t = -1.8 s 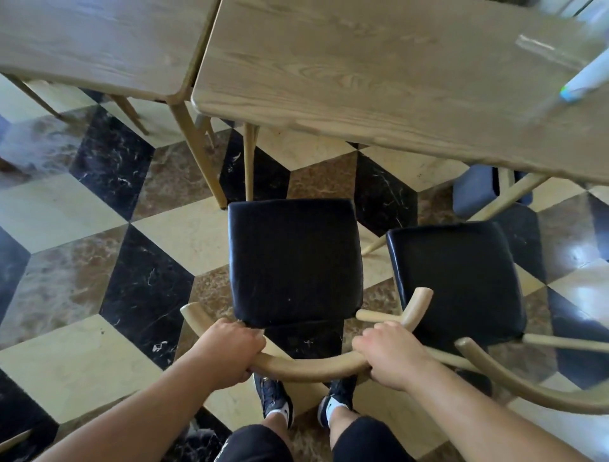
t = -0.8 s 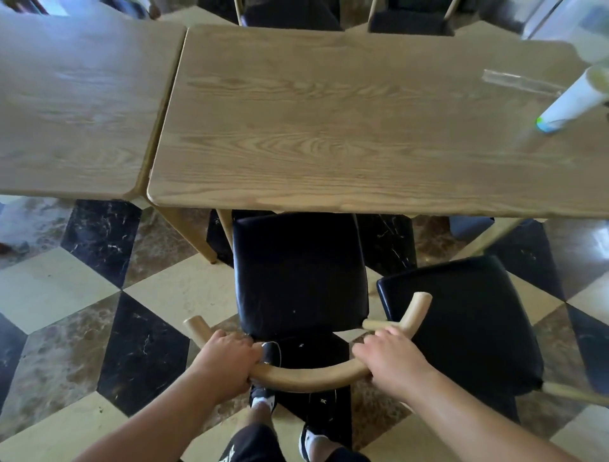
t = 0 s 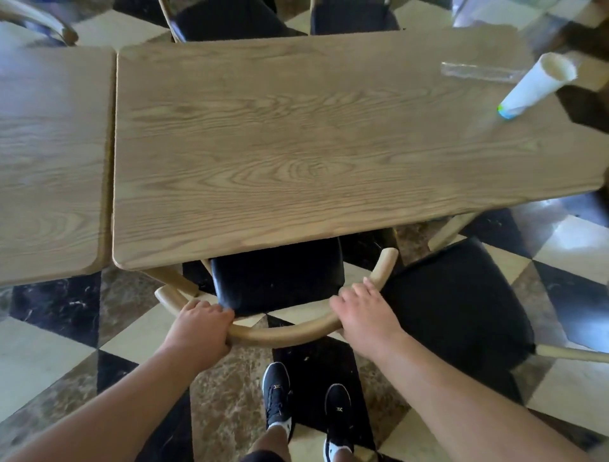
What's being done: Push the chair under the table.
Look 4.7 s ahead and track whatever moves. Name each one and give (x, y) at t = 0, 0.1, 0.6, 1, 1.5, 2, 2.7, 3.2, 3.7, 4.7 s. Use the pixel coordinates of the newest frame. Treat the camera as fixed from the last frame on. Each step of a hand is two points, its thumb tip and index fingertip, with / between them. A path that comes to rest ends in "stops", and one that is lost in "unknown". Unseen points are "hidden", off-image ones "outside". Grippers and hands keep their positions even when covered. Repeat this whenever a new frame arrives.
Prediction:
wooden chair with black seat: (278, 284) (280, 280) (285, 267) stops
wooden chair with black seat: (459, 310) (459, 310) (459, 310) (459, 310) (459, 310) (459, 310) (470, 329) (470, 315) (459, 279) (478, 246)
left hand: (235, 341)/(233, 320) (260, 356)/(256, 319) (482, 375)/(478, 344) (606, 456)/(583, 398) outside/(597, 394) (592, 430)/(563, 377) outside (561, 436)/(549, 418) (509, 361)/(502, 347) (484, 285)/(471, 271)
right hand: (336, 327)/(335, 304) (337, 338)/(338, 303) (562, 408)/(561, 397) outside outside outside outside outside (601, 348)/(580, 337) (562, 273)/(553, 260)

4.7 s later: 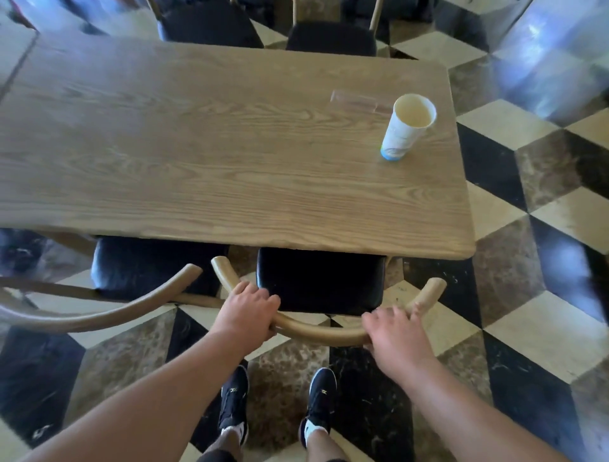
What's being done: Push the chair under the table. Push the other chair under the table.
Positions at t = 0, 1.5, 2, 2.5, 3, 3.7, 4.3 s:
wooden chair with black seat: (322, 288) (275, 300) hidden hidden hidden hidden hidden
left hand: (276, 327)/(271, 309) (319, 172)/(315, 112) unknown
right hand: (369, 339)/(368, 322) (402, 211)/(452, 170) unknown

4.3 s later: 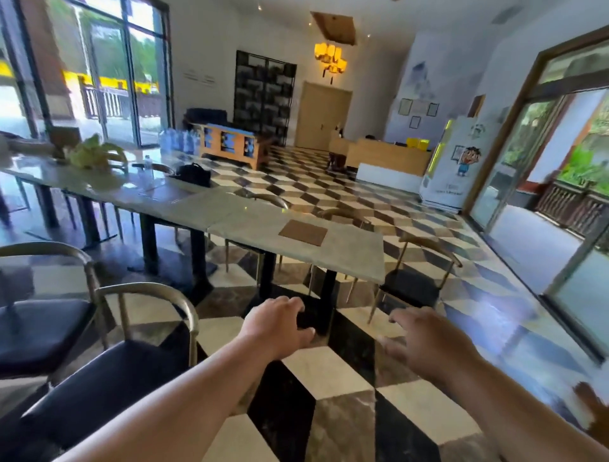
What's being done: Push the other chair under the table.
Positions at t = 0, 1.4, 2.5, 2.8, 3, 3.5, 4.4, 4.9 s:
wooden chair with black seat: (109, 383) (109, 383) (131, 383) (127, 394) (121, 400) (80, 438) outside outside
left hand: (316, 326)/(303, 303) (212, 198)/(198, 196) (177, 278)/(171, 292) (188, 303)/(183, 305) (184, 311)/(179, 313) (149, 339)/(142, 344) (76, 411)/(63, 422) (52, 423)/(37, 439)
right hand: (380, 335)/(390, 320) (231, 191)/(232, 190) (162, 265)/(142, 273) (153, 287)/(149, 295) (144, 292)/(141, 300) (101, 315)/(101, 322) (22, 376)/(17, 390) outside

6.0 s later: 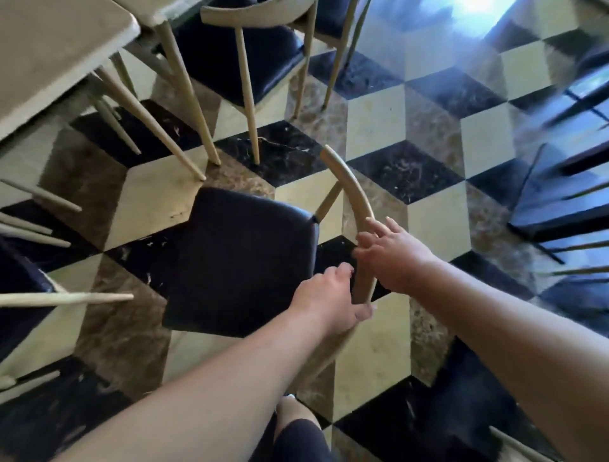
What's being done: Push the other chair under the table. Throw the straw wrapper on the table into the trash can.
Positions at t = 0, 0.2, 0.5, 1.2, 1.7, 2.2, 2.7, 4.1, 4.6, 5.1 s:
wooden chair with black seat: (24, 295) (24, 295) (24, 295) (24, 295) (24, 295) (24, 295) outside outside stops
wooden chair with black seat: (252, 262) (253, 264) (233, 253) (140, 212) (108, 190) (90, 176) (75, 178) outside stops
left hand: (375, 302)/(347, 268) (361, 326)/(345, 291) (319, 310)/(306, 289) (124, 262)/(116, 252) (55, 228)/(54, 214) (21, 208)/(17, 201) outside unknown
right hand: (369, 272)/(351, 251) (368, 287)/(353, 268) (330, 272)/(319, 259) (162, 232)/(154, 221) (110, 200)/(104, 193) (87, 188)/(84, 179) (33, 222)/(16, 207) unknown

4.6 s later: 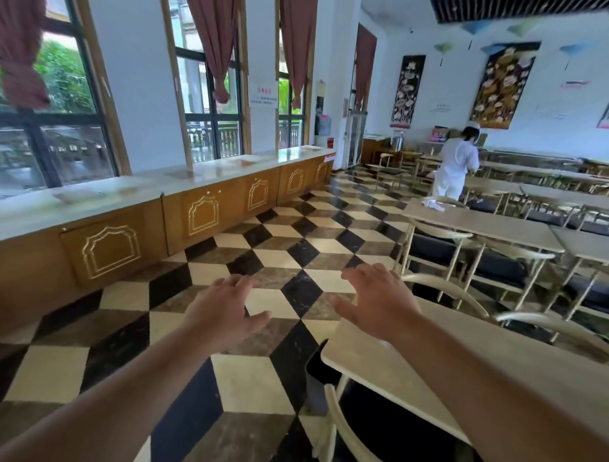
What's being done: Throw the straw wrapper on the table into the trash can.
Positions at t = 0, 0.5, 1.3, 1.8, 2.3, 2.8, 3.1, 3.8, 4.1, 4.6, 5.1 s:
clear plastic straw wrapper: (387, 342) (387, 342) (387, 342) (387, 342) (387, 342) (387, 342) (387, 342) (387, 342) (367, 333) (345, 296) (343, 319)
left hand: (275, 308)/(259, 275) (248, 275)/(241, 252) (228, 226)/(225, 221) (270, 205)/(273, 200) (323, 214)/(330, 210) (372, 247)/(383, 244) (386, 265)/(400, 264) (373, 303)/(392, 304) stops
right hand: (330, 293)/(343, 274) (295, 273)/(310, 264) (262, 229)/(270, 228) (296, 216)/(305, 221) (341, 232)/(351, 232) (379, 267)/(394, 272) (385, 284)/(402, 294) (388, 326)/(397, 341) (377, 326)/(382, 331) (342, 294)/(341, 292) (337, 312)/(342, 317)

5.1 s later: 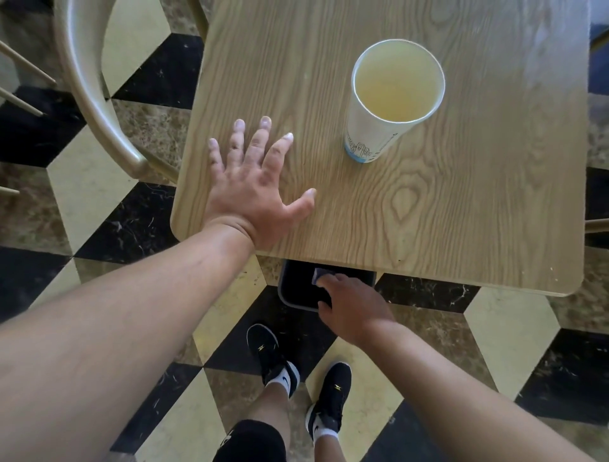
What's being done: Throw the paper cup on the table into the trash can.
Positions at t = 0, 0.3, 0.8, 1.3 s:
white paper cup: (392, 99) (392, 99) (390, 90) (360, 257)
right hand: (319, 298)/(317, 280) (346, 275)/(340, 275) (348, 141)/(397, 89) (331, 300)/(348, 226)

